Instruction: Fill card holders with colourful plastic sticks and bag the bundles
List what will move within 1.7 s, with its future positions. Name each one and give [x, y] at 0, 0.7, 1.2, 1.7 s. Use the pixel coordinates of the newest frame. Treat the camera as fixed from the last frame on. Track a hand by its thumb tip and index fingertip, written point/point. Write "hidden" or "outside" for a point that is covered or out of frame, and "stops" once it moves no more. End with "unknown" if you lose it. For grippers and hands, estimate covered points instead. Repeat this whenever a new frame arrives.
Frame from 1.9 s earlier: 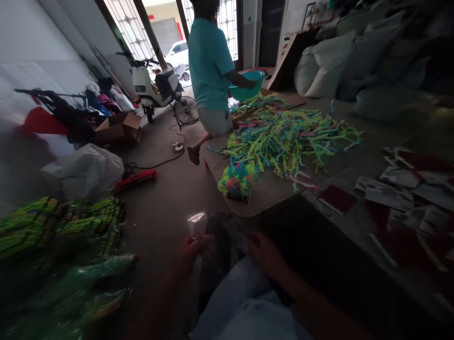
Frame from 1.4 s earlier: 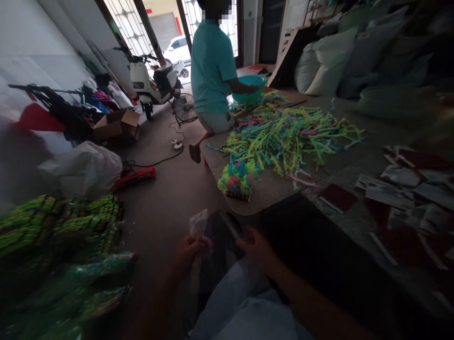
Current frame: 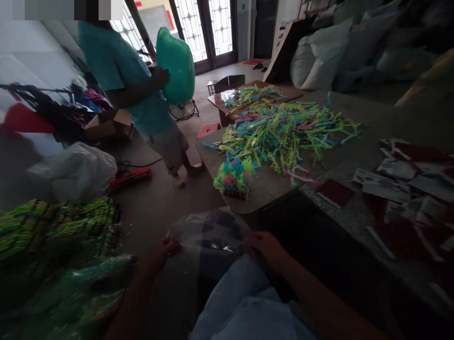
clear plastic bag: [210, 247] [220, 230] [204, 229] [224, 224]
left hand: [179, 245]/[174, 246] [233, 239]/[228, 245] [228, 246]/[225, 249] [212, 237]/[205, 243]
right hand: [243, 239]/[247, 247] [226, 244]/[241, 253] [235, 227]/[243, 239] [252, 212]/[253, 213]

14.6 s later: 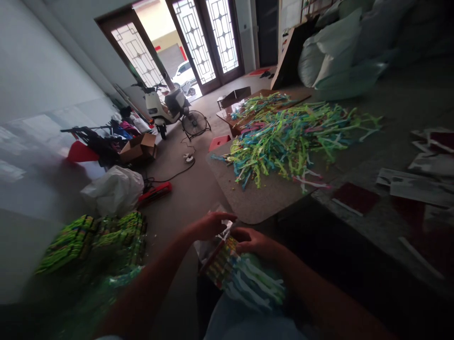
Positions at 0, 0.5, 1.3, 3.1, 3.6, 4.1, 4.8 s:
clear plastic bag: [215, 236] [223, 226] [219, 223] [216, 221] [215, 221] [228, 238] [225, 264]
carded bundle of colourful sticks: [243, 274] [245, 268] [253, 273] hidden hidden hidden [225, 292]
left hand: [226, 227]/[237, 218] [222, 235]/[238, 229] [227, 260]/[233, 253] [215, 256]/[216, 251] [216, 265]/[218, 266] [217, 272]/[218, 277] [206, 293]/[207, 301]
right hand: [237, 251]/[224, 240] [233, 231]/[232, 232] [241, 236]/[243, 241] unknown

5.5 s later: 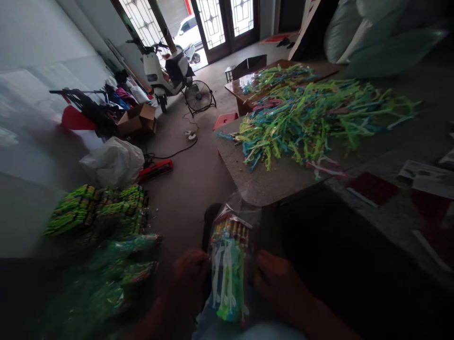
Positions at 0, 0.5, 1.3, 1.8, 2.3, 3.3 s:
clear plastic bag: [231, 247] [239, 252] [236, 240] [210, 232] [211, 221] [209, 223]
carded bundle of colourful sticks: [230, 267] [237, 266] [235, 237] [209, 227] [211, 218] [208, 221]
left hand: [206, 260]/[208, 263] [211, 276]/[215, 279] [218, 231]/[214, 229] [177, 224]/[190, 204] [177, 211]/[185, 212] [178, 218]/[173, 220]
right hand: [258, 270]/[259, 279] [262, 284]/[263, 294] [260, 229]/[264, 237] [238, 205]/[245, 208] [227, 197]/[231, 200] [227, 192]/[231, 195]

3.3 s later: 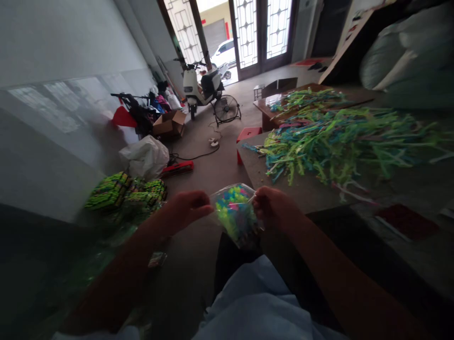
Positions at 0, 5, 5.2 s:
right hand: [257, 194]/[260, 197] outside/[442, 272] outside

